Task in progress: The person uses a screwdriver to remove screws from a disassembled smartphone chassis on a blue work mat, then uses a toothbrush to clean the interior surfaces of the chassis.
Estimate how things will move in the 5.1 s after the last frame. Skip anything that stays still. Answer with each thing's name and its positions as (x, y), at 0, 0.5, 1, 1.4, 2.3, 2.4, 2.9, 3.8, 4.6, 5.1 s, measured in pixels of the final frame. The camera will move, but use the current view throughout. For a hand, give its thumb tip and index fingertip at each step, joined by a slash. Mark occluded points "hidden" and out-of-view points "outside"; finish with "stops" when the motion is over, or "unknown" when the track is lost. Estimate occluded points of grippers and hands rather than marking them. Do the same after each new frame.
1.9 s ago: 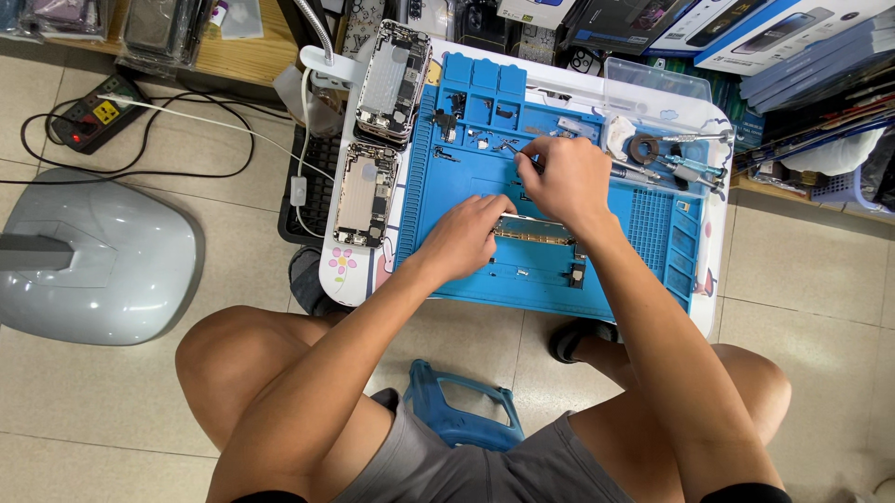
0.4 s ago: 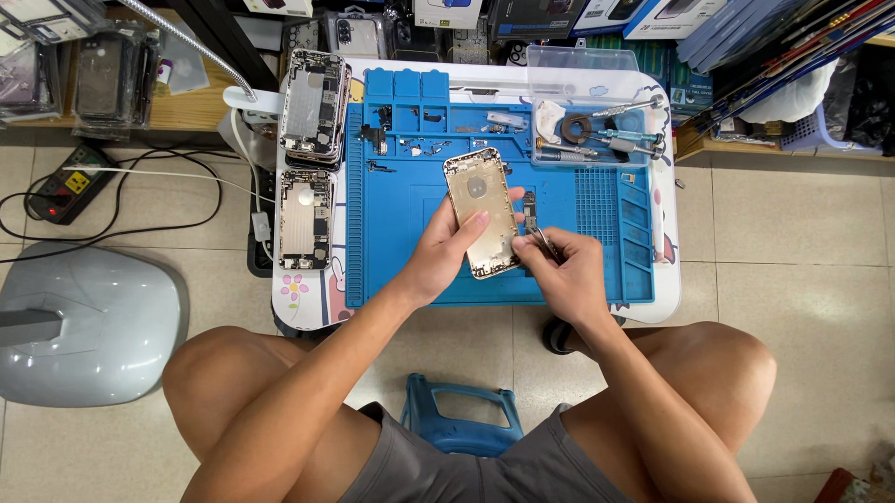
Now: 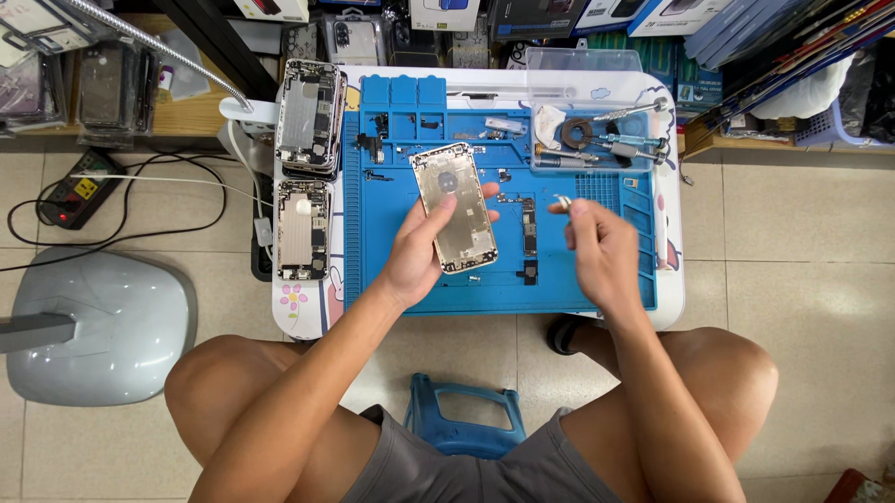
gold smartphone chassis: (454, 208) (404, 185) (352, 149) (370, 177) (424, 218) (446, 219) (478, 245) (475, 232) (473, 236) (472, 239)
metal tweezers: (568, 207) (614, 219) (607, 221) (624, 241) (631, 247) stops
white toothbrush: hidden hidden hidden hidden hidden (693, 197) (593, 225) (519, 205) (521, 203) (527, 199)
left hand: (455, 196)/(472, 179) (362, 150)/(423, 149) (305, 124)/(367, 119) (358, 142)/(394, 141) (419, 188)/(418, 177) (437, 195)/(440, 182) (483, 226)/(496, 195) (492, 213)/(500, 174) (479, 213)/(490, 179) (480, 213)/(490, 181)
right hand: (578, 201)/(550, 219) (617, 223)/(612, 222) (612, 223)/(606, 219) (640, 238)/(641, 224) (650, 208)/(666, 213) (695, 208)/(695, 208) (588, 239)/(584, 218) (532, 208)/(523, 198) (532, 206)/(523, 199) (542, 201)/(531, 191)

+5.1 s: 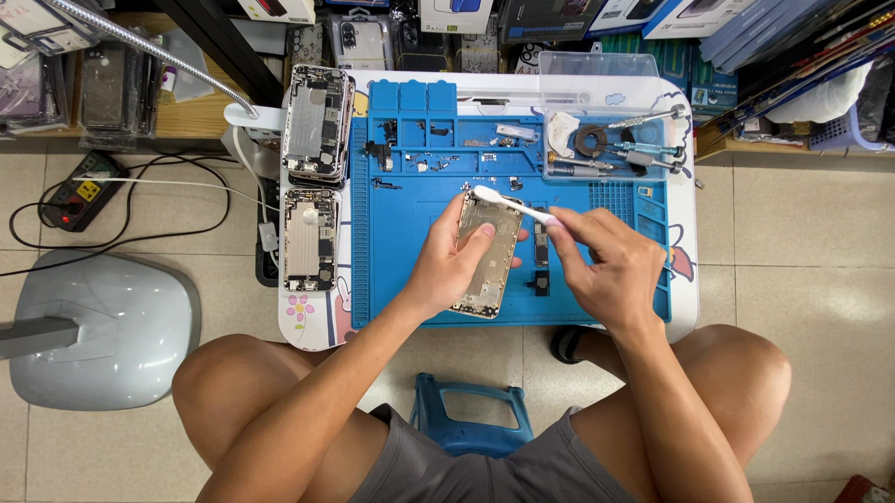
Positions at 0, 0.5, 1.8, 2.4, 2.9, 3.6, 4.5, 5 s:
gold smartphone chassis: (485, 257) (476, 248) (462, 245) (459, 240) (453, 235) stops
white toothbrush: (543, 218) (556, 220) (523, 238) (535, 223) (537, 216) (541, 230) (537, 238) (536, 240)
left hand: (494, 231)/(504, 197) (483, 222)/(488, 187) (478, 239)/(477, 193) (442, 208)/(467, 185) (439, 198)/(462, 183) (442, 195)/(475, 187) (444, 191)/(475, 175) (438, 192)/(470, 174)
right hand: (558, 219)/(547, 210) (570, 223)/(562, 214) (535, 241)/(525, 232) (545, 227)/(535, 218) (550, 223)/(540, 213) (554, 230)/(545, 229) (552, 237)/(542, 234) (552, 241)/(542, 238)

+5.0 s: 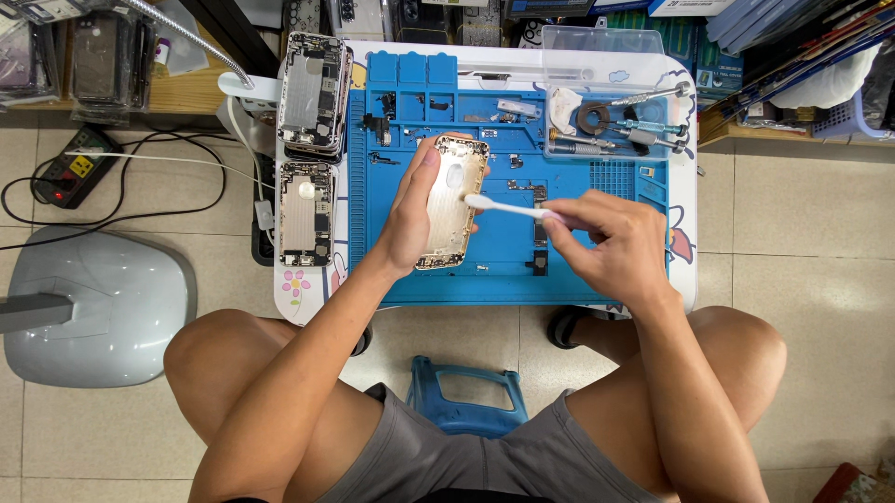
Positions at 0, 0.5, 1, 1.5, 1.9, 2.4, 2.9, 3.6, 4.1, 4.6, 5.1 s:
gold smartphone chassis: (450, 203) (436, 192) (428, 184) (437, 186) (453, 200) (458, 203) (461, 208) (459, 206) (452, 205) stops
white toothbrush: (534, 212) (522, 227) (511, 248) (541, 229) (551, 216) (558, 205) stops
left hand: (435, 160)/(468, 144) (410, 144)/(449, 127) (391, 133)/(447, 130) (407, 134)/(461, 135) (423, 140)/(480, 137) (424, 141)/(482, 130) (426, 147)/(483, 139) (417, 140)/(478, 130) (415, 137)/(474, 126) (434, 142)/(475, 124) (438, 148)/(467, 121)
right hand: (551, 214)/(541, 211) (536, 227)/(528, 226) (525, 242)/(510, 247) (540, 223)/(545, 253) (545, 205)/(563, 246) (554, 197)/(567, 236) (553, 198)/(563, 229) (551, 197)/(555, 206) (546, 201)/(555, 208) (557, 202)/(567, 201) (559, 204)/(571, 201)

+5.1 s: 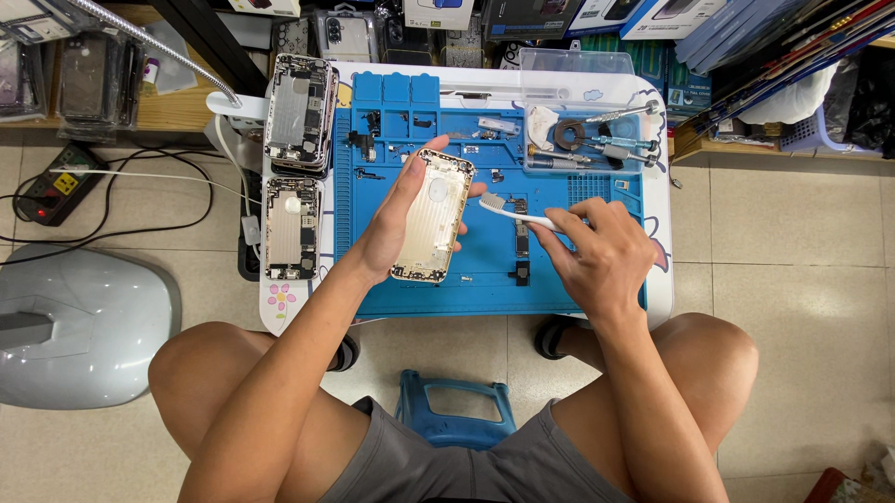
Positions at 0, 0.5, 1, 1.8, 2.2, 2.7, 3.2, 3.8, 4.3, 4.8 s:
gold smartphone chassis: (432, 217) (443, 228) (453, 241) (451, 249) (458, 251) (445, 230) (453, 237) stops
white toothbrush: (541, 221) (537, 224) (533, 227) (555, 232) (553, 232) (556, 221) (512, 233) stops
left hand: (420, 166)/(449, 140) (450, 186)/(465, 151) (474, 202)/(479, 165) (464, 208)/(475, 218) (459, 203)/(491, 250) (434, 171)/(492, 175) (444, 184)/(484, 175) (481, 207)/(485, 213) stops
right hand: (538, 218)/(550, 215) (533, 220)/(545, 220) (530, 227)/(541, 224) (546, 229)/(554, 225) (545, 230)/(554, 227) (551, 224)/(560, 210) (511, 236)/(518, 238) stops

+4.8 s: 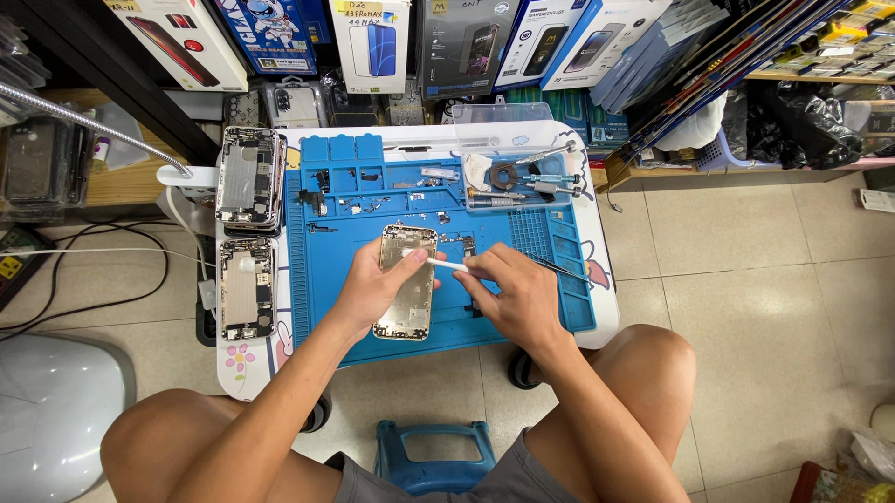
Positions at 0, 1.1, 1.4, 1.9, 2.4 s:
white toothbrush: (460, 267) (458, 263) (461, 265) (471, 246) (471, 250)
left hand: (429, 251)/(431, 251) (381, 226)/(425, 214) (382, 226)/(428, 217) (386, 229)/(431, 219) (392, 237)/(428, 238)
right hand: (461, 269)/(464, 267) (454, 268)/(458, 263) (457, 266)/(460, 262) (471, 246)/(476, 246) (469, 250)/(475, 248)

